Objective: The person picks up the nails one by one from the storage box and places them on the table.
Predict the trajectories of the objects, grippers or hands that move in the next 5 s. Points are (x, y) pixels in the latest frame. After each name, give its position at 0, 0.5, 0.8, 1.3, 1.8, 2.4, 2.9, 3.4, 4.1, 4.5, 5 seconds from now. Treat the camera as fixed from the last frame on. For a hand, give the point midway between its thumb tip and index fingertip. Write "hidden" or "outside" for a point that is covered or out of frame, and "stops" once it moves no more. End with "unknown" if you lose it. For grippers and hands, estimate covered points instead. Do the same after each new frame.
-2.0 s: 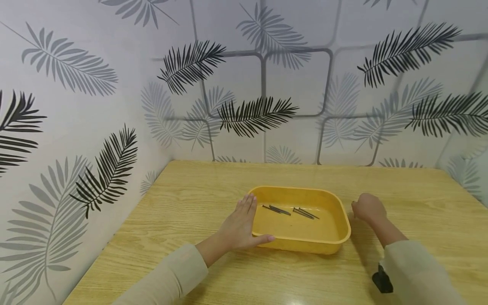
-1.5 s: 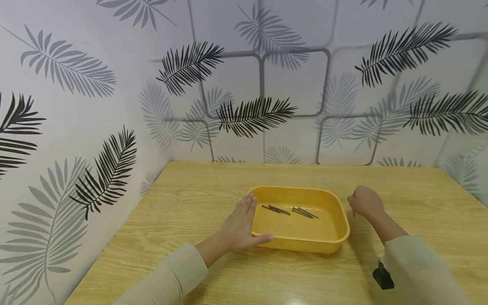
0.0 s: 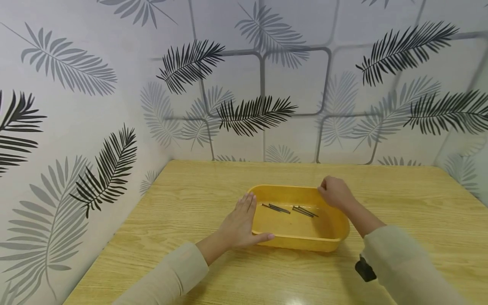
dark metal nail: (308, 211) (308, 211) (308, 211) (308, 211) (308, 211) (305, 209) (305, 208) (307, 204) (309, 196) (314, 190) (318, 186)
right hand: (317, 188) (308, 197) (308, 203) (308, 207) (310, 208) (309, 208) (308, 207) (312, 201) (312, 198) (314, 192) (318, 188)

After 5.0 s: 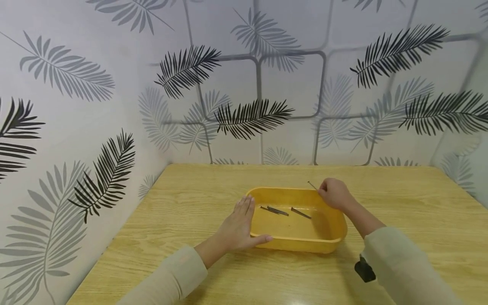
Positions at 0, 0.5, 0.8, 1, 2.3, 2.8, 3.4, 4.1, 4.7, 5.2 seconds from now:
dark metal nail: (314, 187) (323, 185) (329, 187) (334, 187) (353, 194) (358, 198) (364, 204) (366, 208) stops
right hand: (315, 190) (323, 189) (329, 191) (332, 191) (352, 198) (357, 201) (361, 207) stops

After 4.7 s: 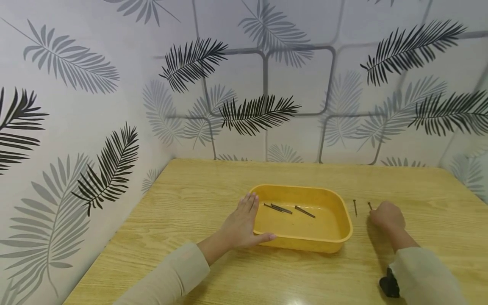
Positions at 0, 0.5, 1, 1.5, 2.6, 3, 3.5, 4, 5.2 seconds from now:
right hand: (368, 211) (368, 209) (368, 206) (365, 202) (348, 191) (341, 187) (328, 184) (318, 186) (306, 208)

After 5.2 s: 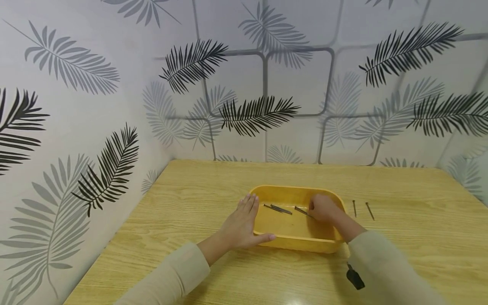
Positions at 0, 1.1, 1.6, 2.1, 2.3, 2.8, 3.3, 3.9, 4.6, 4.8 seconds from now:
dark metal nail: (303, 211) (302, 211) (303, 209) (302, 204) (304, 202) (305, 196) (309, 191) (316, 187) (326, 184) (332, 184)
right hand: (306, 208) (307, 209) (306, 207) (307, 201) (307, 201) (303, 196) (309, 194) (316, 190) (325, 187) (330, 187)

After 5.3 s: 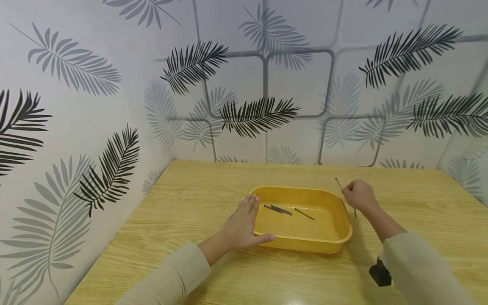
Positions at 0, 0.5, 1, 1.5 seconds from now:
dark metal nail: (340, 186) (348, 187) (354, 191) (360, 194)
right hand: (339, 191) (345, 193) (352, 196) (357, 199)

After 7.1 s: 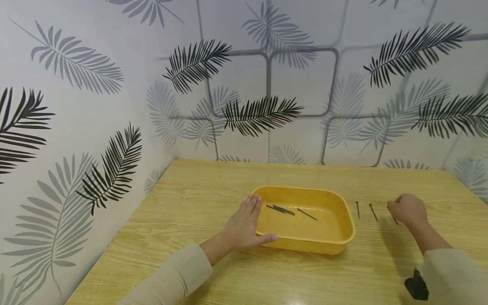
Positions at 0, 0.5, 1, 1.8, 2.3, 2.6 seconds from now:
right hand: (385, 205) (380, 202) (373, 198) (358, 196) (351, 192) (346, 190)

